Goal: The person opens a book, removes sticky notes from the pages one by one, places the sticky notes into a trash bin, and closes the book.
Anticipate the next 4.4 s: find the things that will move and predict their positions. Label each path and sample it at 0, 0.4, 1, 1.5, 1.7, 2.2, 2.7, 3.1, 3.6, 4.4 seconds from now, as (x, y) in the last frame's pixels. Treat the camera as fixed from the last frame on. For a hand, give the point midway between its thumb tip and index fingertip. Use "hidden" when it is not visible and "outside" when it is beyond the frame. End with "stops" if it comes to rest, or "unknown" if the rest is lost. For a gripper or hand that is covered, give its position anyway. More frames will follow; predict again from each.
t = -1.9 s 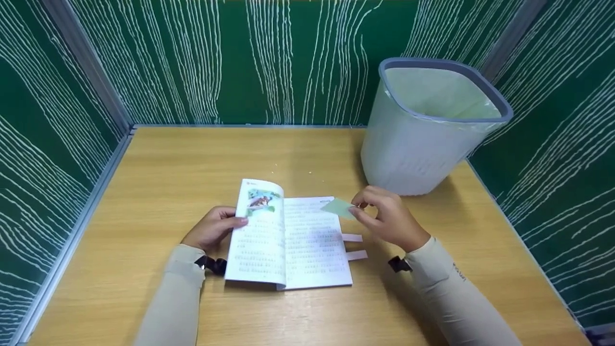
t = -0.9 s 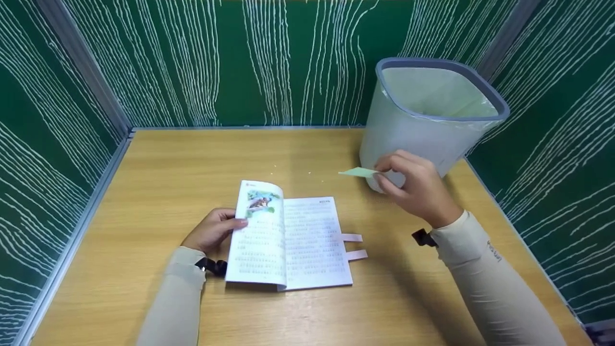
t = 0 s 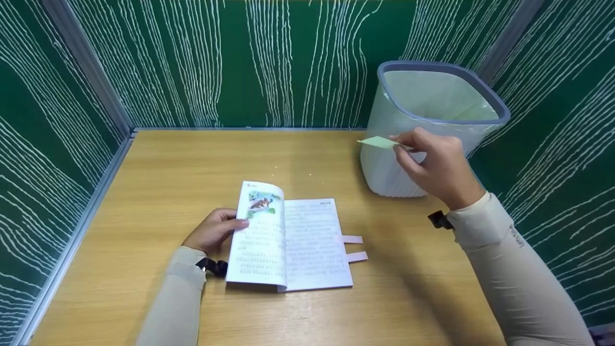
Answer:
green square sticky note: (379, 142) (394, 120) (408, 103) (417, 96) (420, 97) (430, 102) hidden hidden hidden hidden
right hand: (405, 144) (422, 123) (437, 103) (447, 95) (450, 95) (459, 97) (460, 103) (431, 146) (377, 210) (367, 223)

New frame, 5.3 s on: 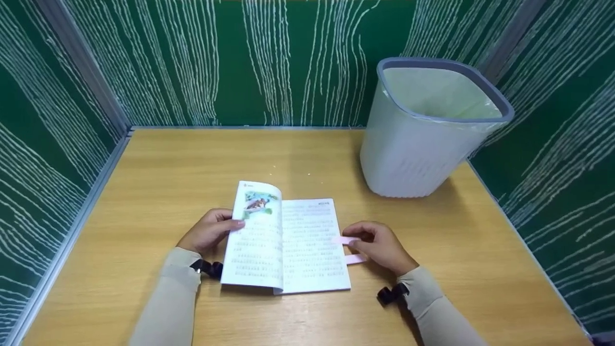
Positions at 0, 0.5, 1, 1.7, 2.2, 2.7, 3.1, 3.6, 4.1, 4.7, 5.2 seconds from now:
pink sticky tab: (348, 240) (348, 240) (347, 241) (351, 239) (355, 235) (355, 224) (351, 226) (358, 209) (364, 190) (362, 178) (375, 143)
right hand: (359, 236) (358, 240) (359, 239) (365, 227) (368, 219) (371, 221) (370, 222) (379, 213) (389, 195) (385, 182) (403, 144)

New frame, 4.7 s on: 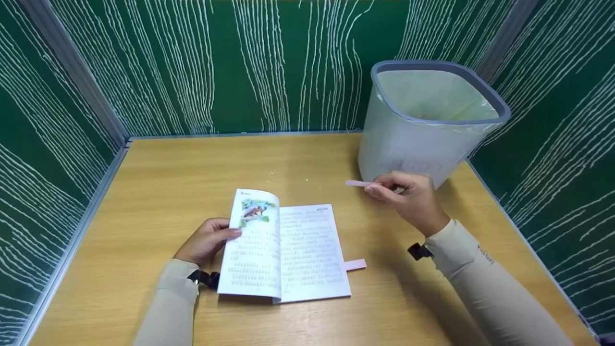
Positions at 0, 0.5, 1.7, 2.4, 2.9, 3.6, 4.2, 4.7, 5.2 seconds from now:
pink sticky tab: (359, 184) (370, 148) (423, 85) hidden hidden hidden hidden hidden hidden
right hand: (382, 187) (399, 149) (451, 86) (460, 83) (439, 127) (370, 253) (363, 262) stops

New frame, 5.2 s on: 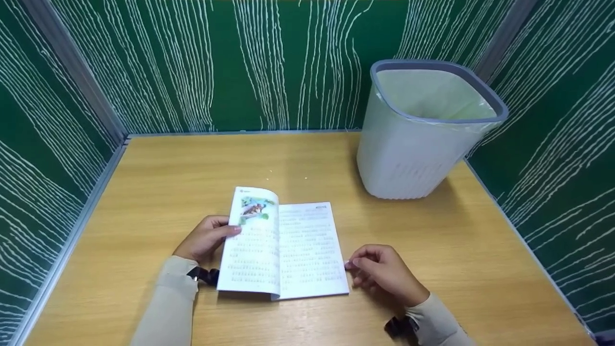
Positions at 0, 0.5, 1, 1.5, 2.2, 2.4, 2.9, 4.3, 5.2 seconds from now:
green square sticky note: hidden hidden hidden (310, 252) (310, 252) (310, 252) (311, 253) (314, 226) (340, 185)
right hand: (363, 259) (362, 260) (357, 260) (295, 282) (315, 279) (328, 274) (333, 254) (347, 225) (376, 185)

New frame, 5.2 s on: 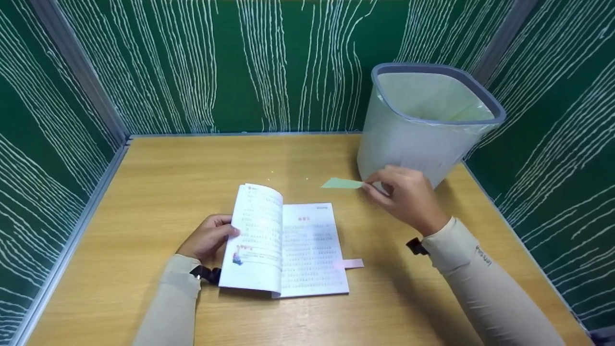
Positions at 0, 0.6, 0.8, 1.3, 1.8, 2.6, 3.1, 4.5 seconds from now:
green square sticky note: (343, 184) (361, 153) (367, 145) (390, 116) (408, 104) (435, 85) (430, 97) hidden
right hand: (377, 185) (396, 156) (402, 147) (428, 122) (450, 100) (473, 88) (466, 98) (457, 100)

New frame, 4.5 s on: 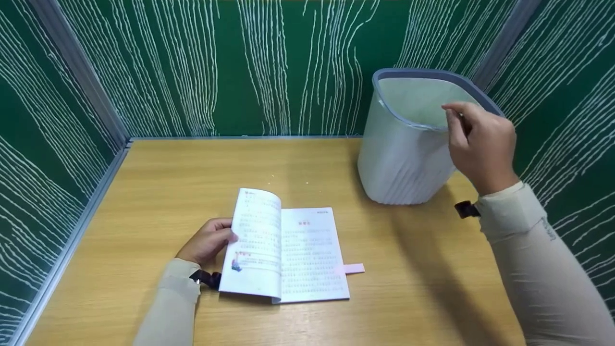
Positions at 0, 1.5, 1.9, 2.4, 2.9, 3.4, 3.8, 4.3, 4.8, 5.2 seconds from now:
right hand: (457, 107) (363, 252) (362, 263) (362, 268) (362, 269) (363, 266) (364, 267) (364, 265) (364, 263) (364, 260)

